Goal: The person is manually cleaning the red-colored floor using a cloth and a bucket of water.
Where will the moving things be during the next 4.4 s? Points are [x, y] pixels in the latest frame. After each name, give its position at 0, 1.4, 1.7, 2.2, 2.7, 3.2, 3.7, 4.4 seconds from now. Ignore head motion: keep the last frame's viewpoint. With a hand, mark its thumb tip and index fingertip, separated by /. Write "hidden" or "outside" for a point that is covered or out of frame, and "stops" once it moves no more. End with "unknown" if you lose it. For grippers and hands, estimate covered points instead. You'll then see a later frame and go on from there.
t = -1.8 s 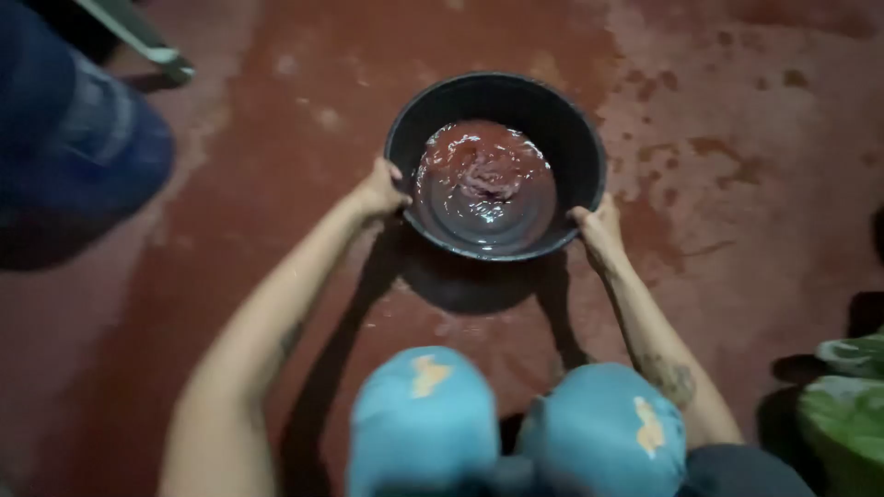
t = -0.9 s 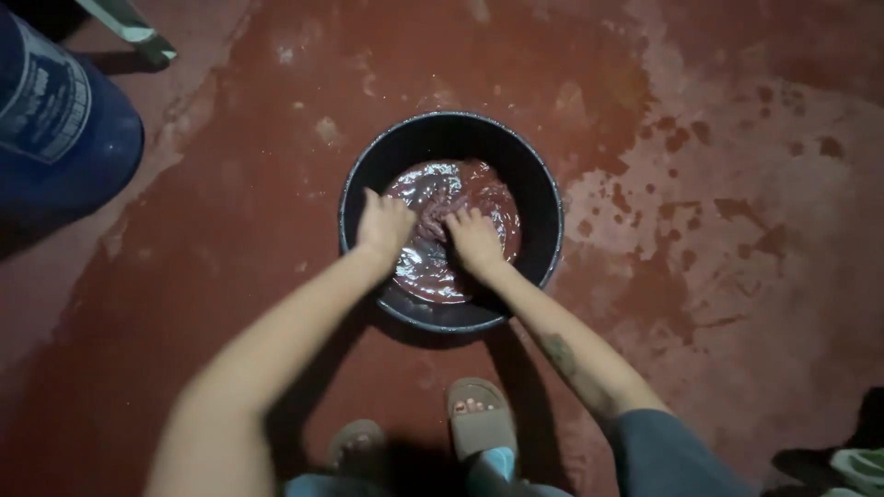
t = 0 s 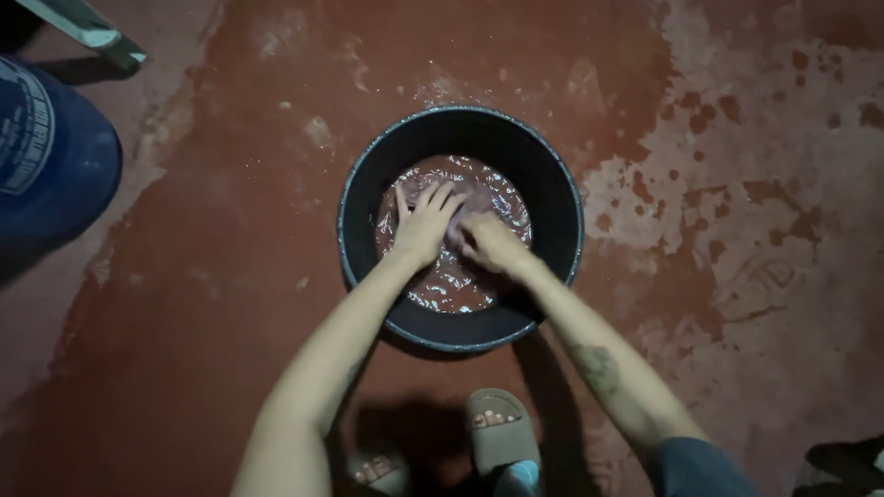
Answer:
wet purple cloth: [463, 215] [498, 192] [459, 180] [456, 241] [429, 201] [461, 205] [451, 228] [415, 250]
left hand: [437, 233]/[459, 193] [485, 159]/[481, 149] [431, 190]/[425, 178] [412, 222]/[413, 219] [419, 187]/[393, 179] [456, 192]/[446, 200] [439, 203]/[446, 209] [415, 228]/[403, 232]
right hand: [470, 239]/[472, 216] [509, 179]/[506, 153] [518, 186]/[511, 164] [505, 226]/[500, 221] [449, 214]/[457, 194] [477, 183]/[467, 190] [458, 207]/[450, 228] [422, 261]/[424, 240]

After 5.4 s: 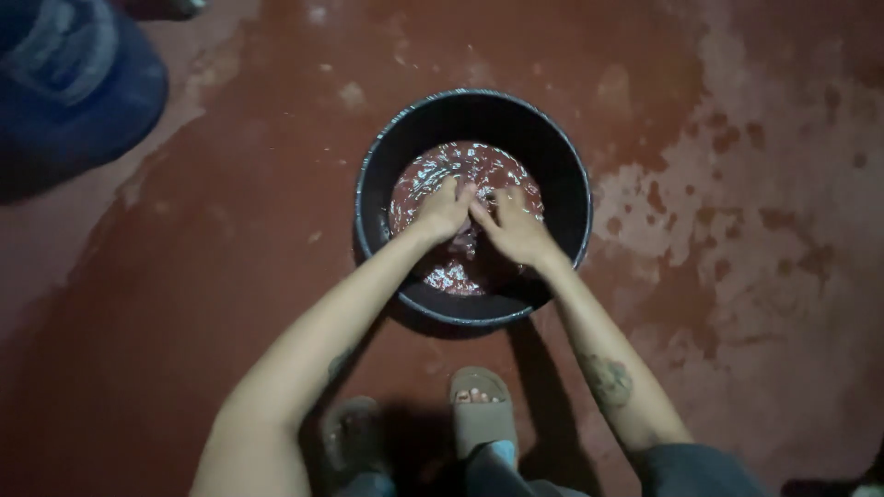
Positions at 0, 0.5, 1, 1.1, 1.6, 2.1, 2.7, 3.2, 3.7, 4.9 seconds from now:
wet purple cloth: [467, 228] [253, 136] [193, 248] [210, 237] [193, 274] [294, 161] [348, 145] [272, 164] [170, 204] [188, 307]
left hand: [469, 181]/[464, 190] [247, 136]/[218, 91] [142, 260]/[95, 254] [196, 299]/[134, 293] [236, 342]/[134, 309] [236, 344]/[136, 311] [243, 295]/[141, 261] [242, 305]/[143, 266] [247, 311]/[143, 277] [129, 303]/[105, 298]
right hand: [474, 207]/[499, 191] [271, 154]/[253, 126] [209, 262]/[239, 220] [232, 265]/[253, 218] [187, 287]/[175, 264] [285, 168]/[271, 150] [333, 151]/[327, 142] [279, 172]/[255, 174] [169, 212]/[154, 215] [183, 327]/[173, 307]

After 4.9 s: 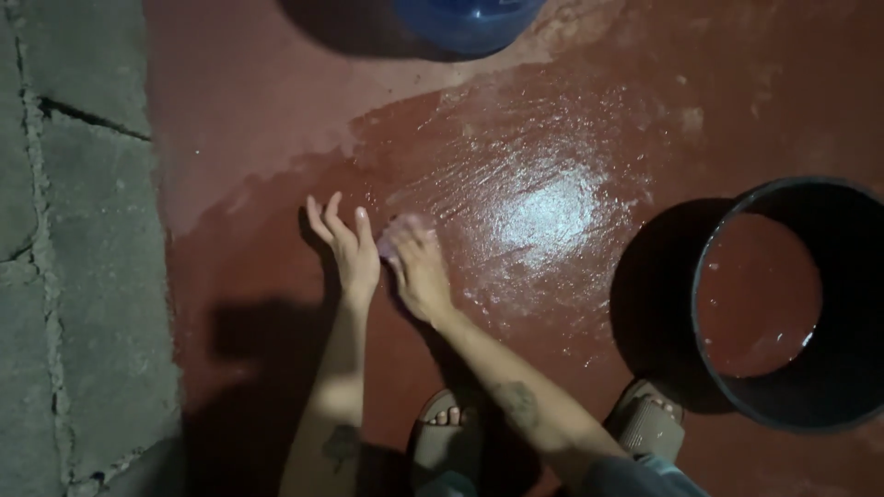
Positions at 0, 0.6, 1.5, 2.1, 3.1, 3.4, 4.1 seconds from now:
wet purple cloth: [403, 239] [451, 212] [533, 138] [439, 105] [539, 209] [468, 264] [439, 237]
left hand: [362, 210]/[338, 193] [364, 230]/[344, 213] [386, 246]/[372, 216] [387, 247]/[370, 216] [374, 254]/[362, 226] [371, 258]/[364, 230] [373, 262]/[362, 234]
right hand: [393, 256]/[389, 231] [429, 238]/[426, 200] [536, 146]/[517, 145] [439, 110]/[425, 110] [543, 199]/[516, 199] [465, 288]/[442, 278] [460, 215]/[454, 195]

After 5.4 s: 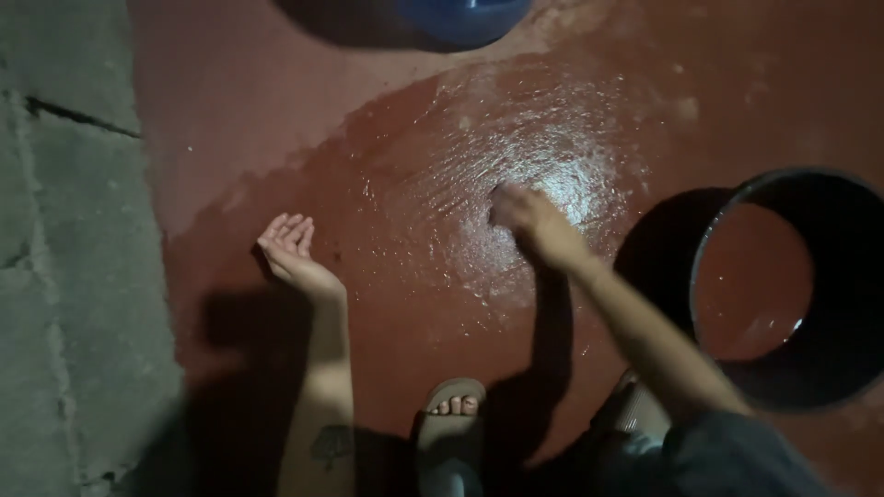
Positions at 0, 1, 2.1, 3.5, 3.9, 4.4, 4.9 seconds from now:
wet purple cloth: [508, 208] [715, 253] [759, 252] [727, 212] [736, 225] [712, 222] [810, 263]
left hand: [260, 243]/[284, 217] [691, 301]/[718, 256] [748, 243]/[744, 211] [706, 222]/[678, 185] [747, 178]/[720, 191] [687, 229]/[671, 198] [729, 248]/[728, 237]
right hand: [519, 216]/[492, 210] [675, 276]/[684, 244] [797, 254]/[786, 260] [712, 237]/[744, 224] [777, 225]/[762, 209] [677, 278]/[714, 245] outside

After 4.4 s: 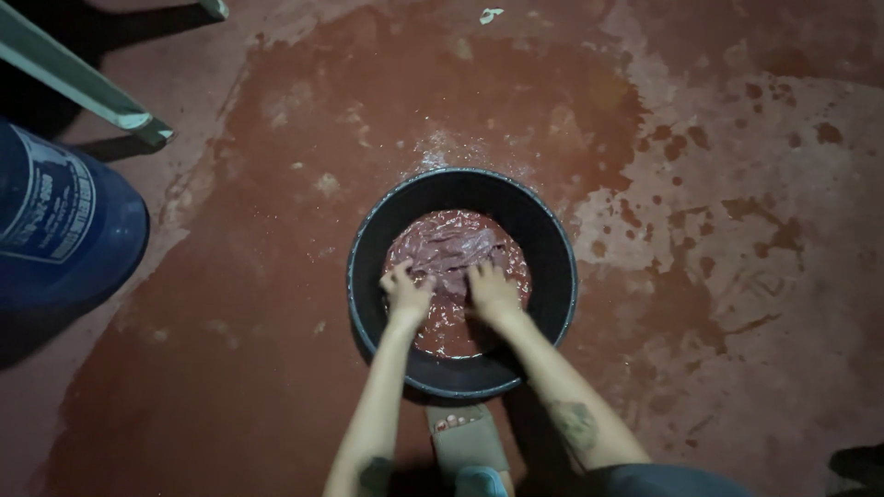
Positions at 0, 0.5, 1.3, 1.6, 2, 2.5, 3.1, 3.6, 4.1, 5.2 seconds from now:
wet purple cloth: [450, 255] [498, 258] [461, 249] [452, 259] [460, 283] [476, 281] [391, 267] [45, 364] [166, 389] [169, 267]
left hand: [434, 278]/[411, 262] [459, 278]/[450, 272] [414, 232]/[400, 217] [418, 253]/[401, 251] [446, 248]/[450, 258] [460, 243]/[472, 259] [382, 261]/[370, 245] outside [210, 476]/[110, 480] [213, 462]/[108, 471]
right hand: [465, 314]/[470, 267] [528, 229]/[524, 221] [507, 217]/[521, 204] [454, 264]/[469, 250] [470, 253]/[470, 253] [481, 255]/[471, 263] [411, 269]/[423, 257] [5, 334]/[38, 317] [176, 427]/[141, 398] [167, 268]/[156, 275]

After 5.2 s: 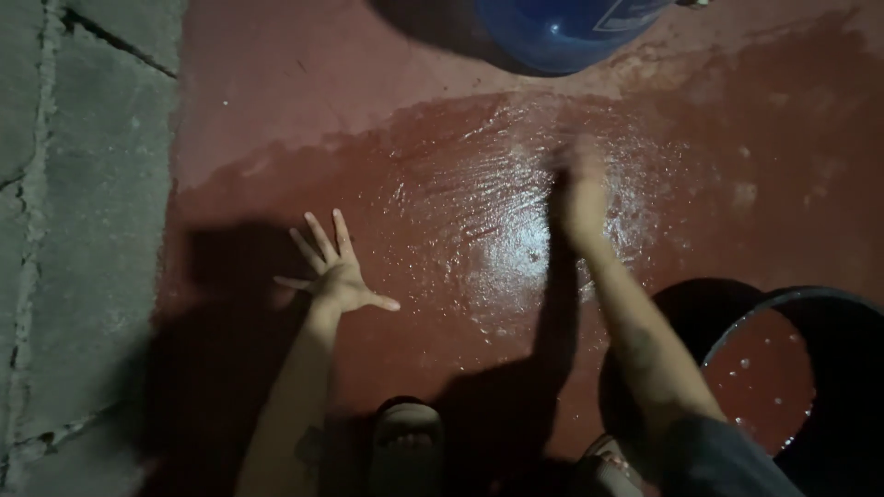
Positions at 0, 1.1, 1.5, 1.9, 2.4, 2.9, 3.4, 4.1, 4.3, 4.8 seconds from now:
wet purple cloth: [577, 160] [430, 200] [462, 218] [592, 177] [325, 247] [257, 229] [387, 134] [322, 94] [192, 247] [237, 127]
left hand: [399, 308]/[333, 211] [412, 301]/[346, 205] [410, 300]/[338, 207] [398, 296]/[327, 209] [277, 242]/[229, 229] [334, 287]/[217, 237] [331, 285]/[213, 236] [317, 291]/[190, 257] stops
right hand: [578, 160]/[559, 148] [437, 208]/[423, 194] [470, 219]/[452, 214] [605, 171]/[586, 164] [342, 266]/[316, 258] [276, 230]/[262, 214] [385, 141]/[368, 133] [315, 92]/[306, 103] [213, 261]/[188, 253] [239, 143]/[225, 140]

